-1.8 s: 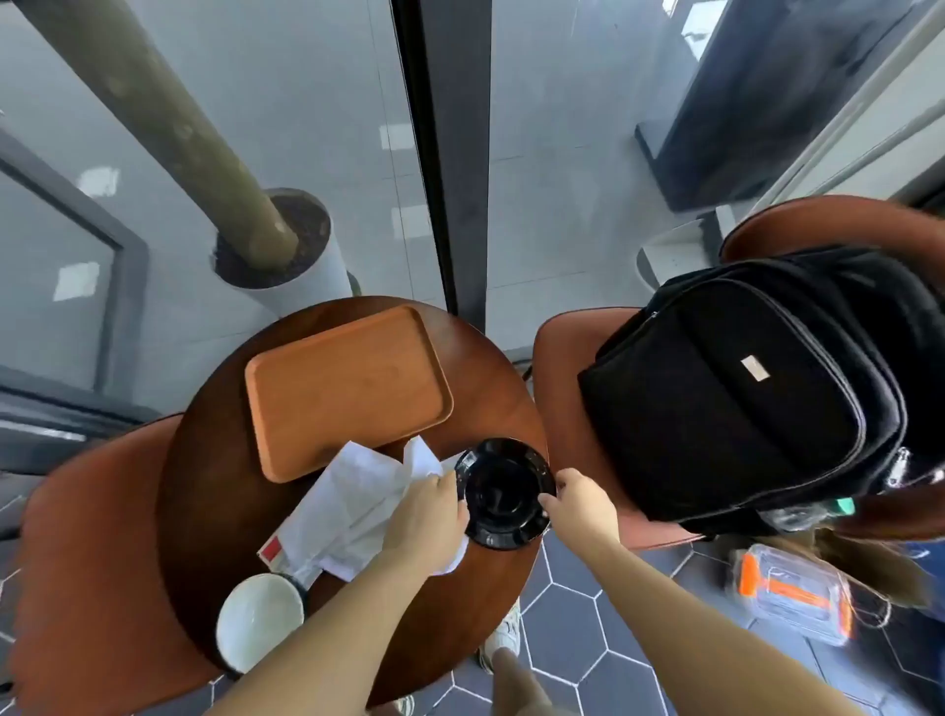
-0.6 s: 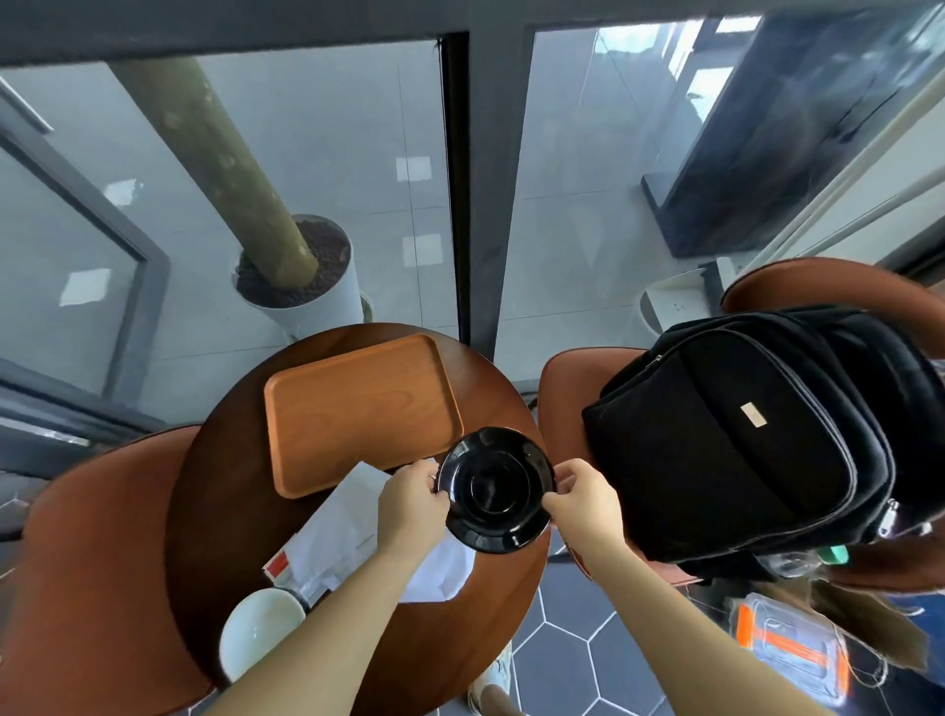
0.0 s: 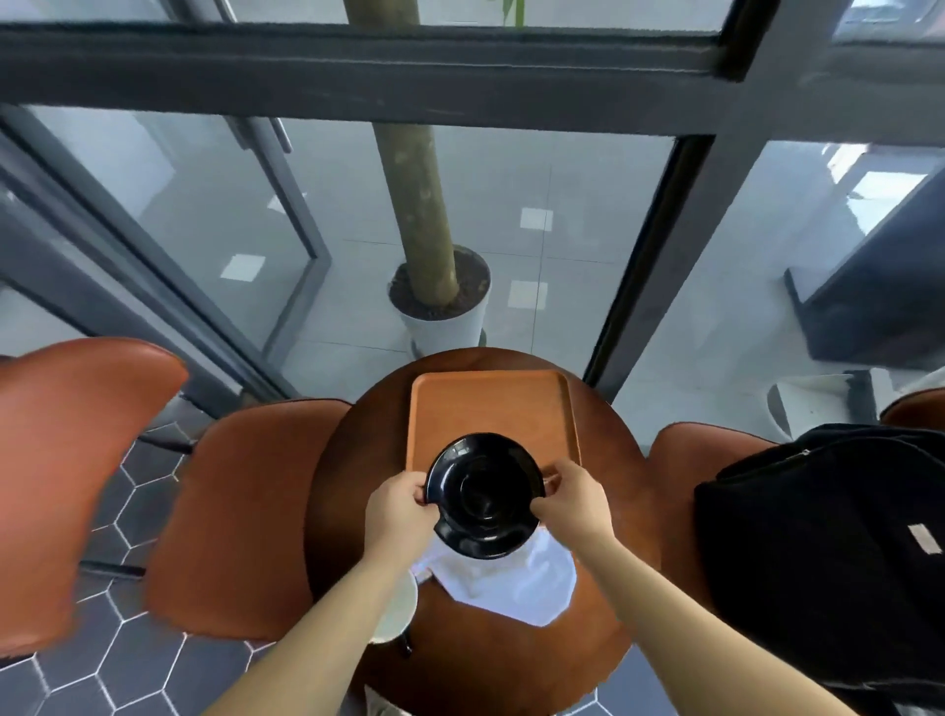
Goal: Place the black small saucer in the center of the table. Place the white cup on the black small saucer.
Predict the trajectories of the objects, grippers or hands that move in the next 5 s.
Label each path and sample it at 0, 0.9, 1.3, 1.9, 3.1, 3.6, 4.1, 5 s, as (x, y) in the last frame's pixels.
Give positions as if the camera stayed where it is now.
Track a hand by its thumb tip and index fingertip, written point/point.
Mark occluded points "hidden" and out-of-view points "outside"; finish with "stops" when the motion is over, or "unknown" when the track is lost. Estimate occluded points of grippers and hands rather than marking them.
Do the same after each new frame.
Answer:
small black saucer: (484, 495) (339, 483) (343, 472) (338, 469) (335, 458) (341, 469) stops
white cup with black exterior and handle: (393, 607) (393, 607) (393, 607) (393, 607) (393, 607) (393, 607) (393, 607) (382, 579)
left hand: (424, 512)/(437, 501) (301, 504)/(303, 505) (306, 503)/(309, 503) (332, 539)/(304, 499) (354, 547)/(324, 510) stops
right hand: (540, 509)/(535, 483) (392, 471)/(386, 458) (394, 456)/(386, 451) (347, 523)/(355, 431) (330, 508)/(353, 426) (391, 511)/(390, 507) (425, 616)/(415, 606) (407, 624)/(411, 630)

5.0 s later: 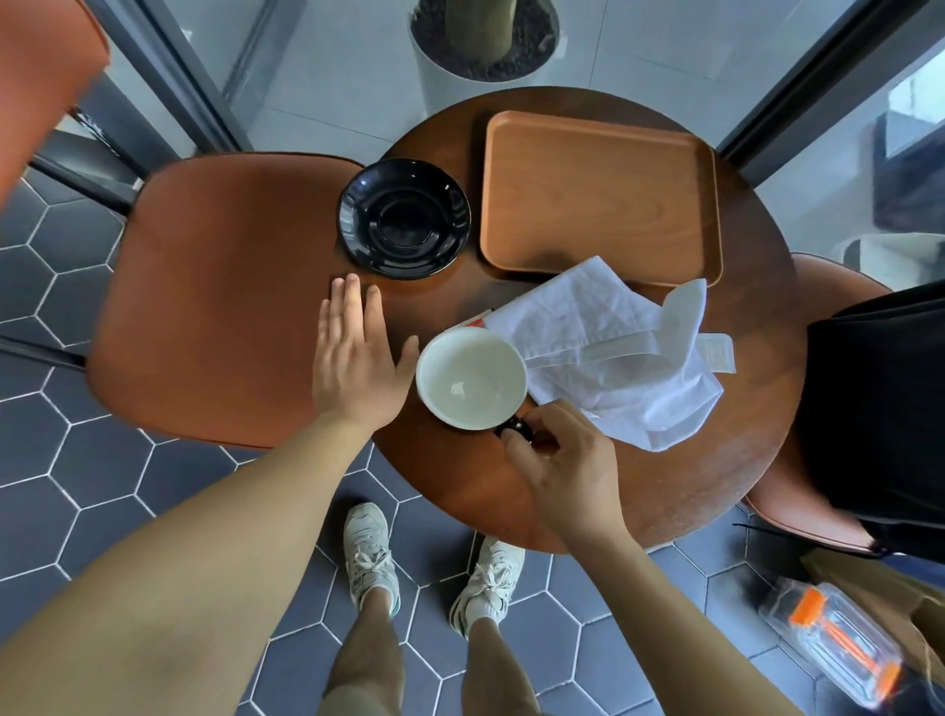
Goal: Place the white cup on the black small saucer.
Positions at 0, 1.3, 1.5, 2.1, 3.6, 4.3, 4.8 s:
white cup with black exterior and handle: (471, 379) (412, 193) (409, 196) (405, 198) stops
left hand: (409, 334)/(364, 287) (406, 333)/(366, 291) (404, 332)/(365, 290) (403, 332)/(361, 290) (405, 263)/(387, 257) (387, 262)/(370, 246) (387, 261)/(369, 245)
right hand: (510, 436)/(520, 443) (427, 238)/(441, 261) (412, 243)/(431, 268) (460, 365)/(465, 315) stops

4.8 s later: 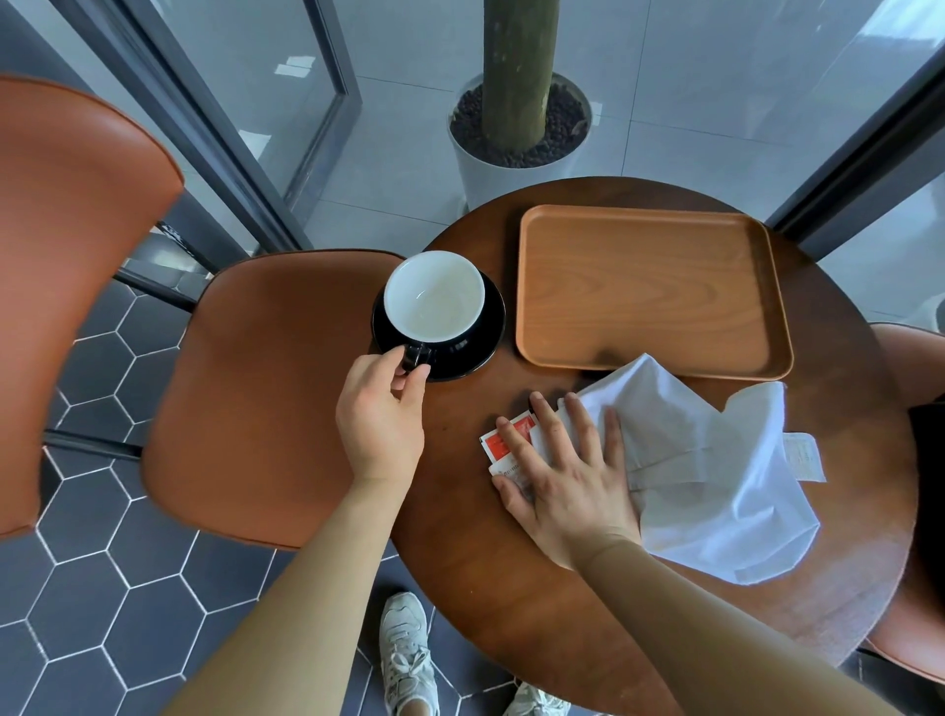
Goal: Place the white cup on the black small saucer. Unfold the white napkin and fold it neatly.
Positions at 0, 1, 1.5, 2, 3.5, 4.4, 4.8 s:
white cloth napkin: (700, 469) (700, 469) (700, 469) (700, 469) (784, 499) (834, 459) (755, 471)
left hand: (420, 366)/(402, 350) (470, 457)/(457, 422) (466, 462)/(457, 418) (612, 501)/(595, 426) (668, 459)/(698, 383) (653, 389)/(610, 396) (602, 450)/(571, 364)
right hand: (500, 474)/(507, 421) (493, 473)/(503, 420) (524, 445)/(536, 389) (797, 466)/(812, 442) (898, 421)/(871, 403) outside outside

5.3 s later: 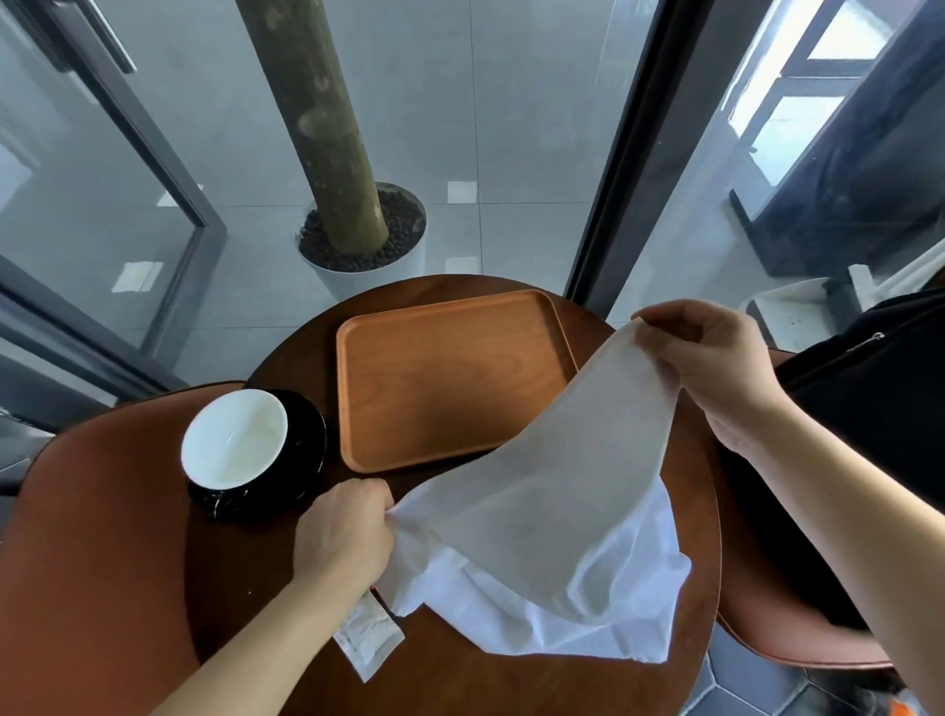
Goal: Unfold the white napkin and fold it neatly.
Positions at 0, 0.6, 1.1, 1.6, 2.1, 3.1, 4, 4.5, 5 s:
white cloth napkin: (549, 509) (519, 488) (511, 484) (540, 482) (526, 509) (543, 553) (531, 543) (540, 570) (536, 570)
left hand: (386, 499)/(387, 506) (379, 453)/(380, 430) (457, 579)/(439, 544) (379, 558)/(383, 543) (357, 635)/(338, 583) (325, 694)/(310, 649) outside outside outside
right hand: (638, 330)/(633, 317) (641, 373)/(634, 351) (657, 471)/(663, 483) (733, 445)/(727, 448) (720, 577)/(747, 540) (775, 629)/(778, 628) (748, 670)/(742, 650) (775, 679)/(766, 669) (781, 672)/(772, 661)

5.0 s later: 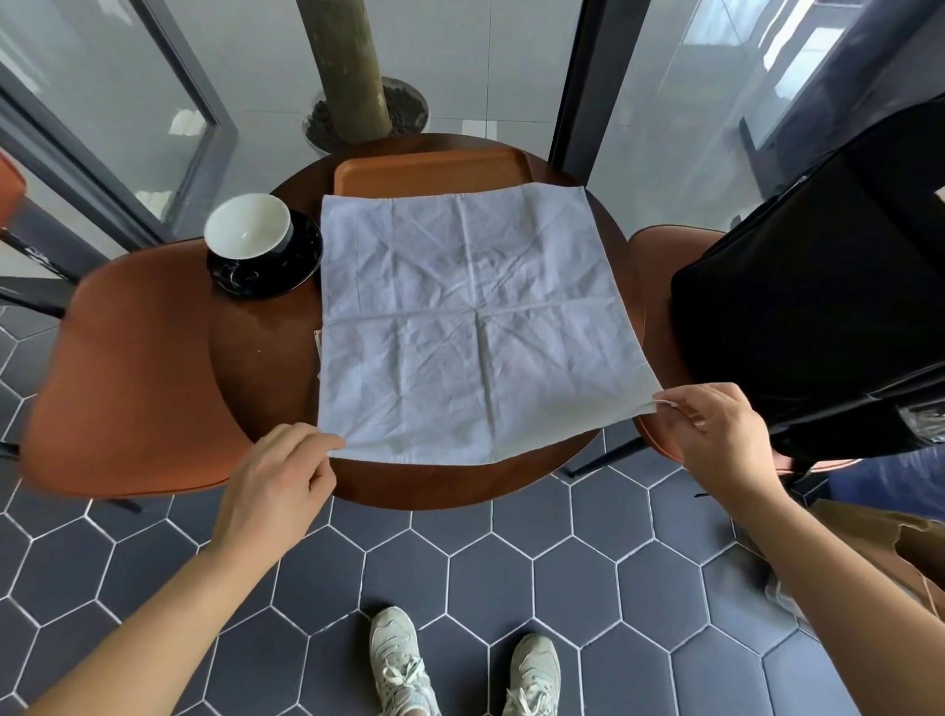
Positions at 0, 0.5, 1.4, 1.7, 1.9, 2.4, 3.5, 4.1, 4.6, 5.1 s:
white cloth napkin: (478, 314) (476, 333) (482, 349) (466, 323) (458, 313) (458, 298) (462, 305) (460, 305) (455, 340) (452, 326)
left hand: (308, 465)/(330, 447) (292, 459)/(313, 446) (284, 390)/(289, 366) (283, 325)/(279, 298) (277, 288)/(276, 267) (293, 237)/(292, 225) (309, 375)/(307, 371) (308, 390)/(296, 372) (288, 409)/(279, 379) (313, 386)/(308, 349)
right hand: (665, 412)/(660, 404) (668, 409)/(661, 404) (671, 323)/(664, 320) (641, 259)/(633, 255) (624, 231)/(616, 231) (596, 206)/(593, 214) (606, 319)/(617, 310) (611, 342)/(625, 318) (580, 334)/(577, 315) (450, 309)/(461, 312)

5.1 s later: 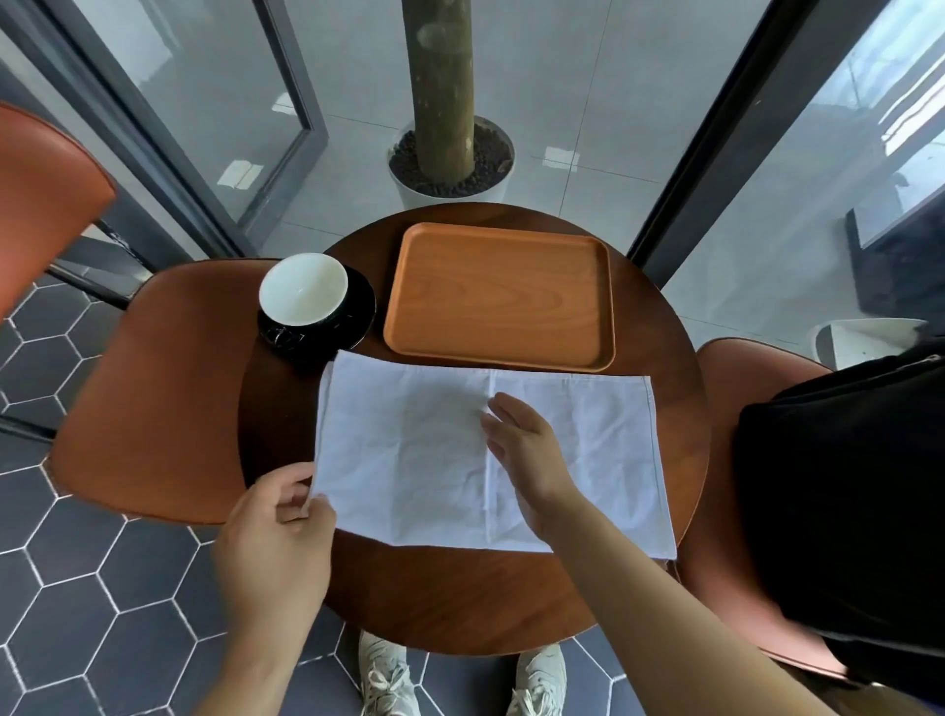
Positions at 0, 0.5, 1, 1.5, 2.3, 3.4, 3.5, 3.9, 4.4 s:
white cloth napkin: (484, 458) (507, 467) (528, 450) (567, 442) (577, 456) (575, 457) (578, 459) (577, 453) (586, 468)
left hand: (323, 498)/(326, 463) (418, 487)/(424, 452) (525, 493)/(526, 470) (637, 516)/(649, 499) (623, 477)/(608, 452) (512, 561)/(510, 542) (501, 536)/(507, 537) (499, 520)/(515, 517) (521, 567)/(515, 529)
right hand: (487, 428)/(499, 425) (381, 359)/(425, 384) (489, 359)/(506, 363) (595, 364)/(601, 374) (648, 422)/(659, 410) (618, 555)/(614, 515) (620, 556)/(615, 517) (613, 560)/(620, 517) (671, 527)/(659, 522)

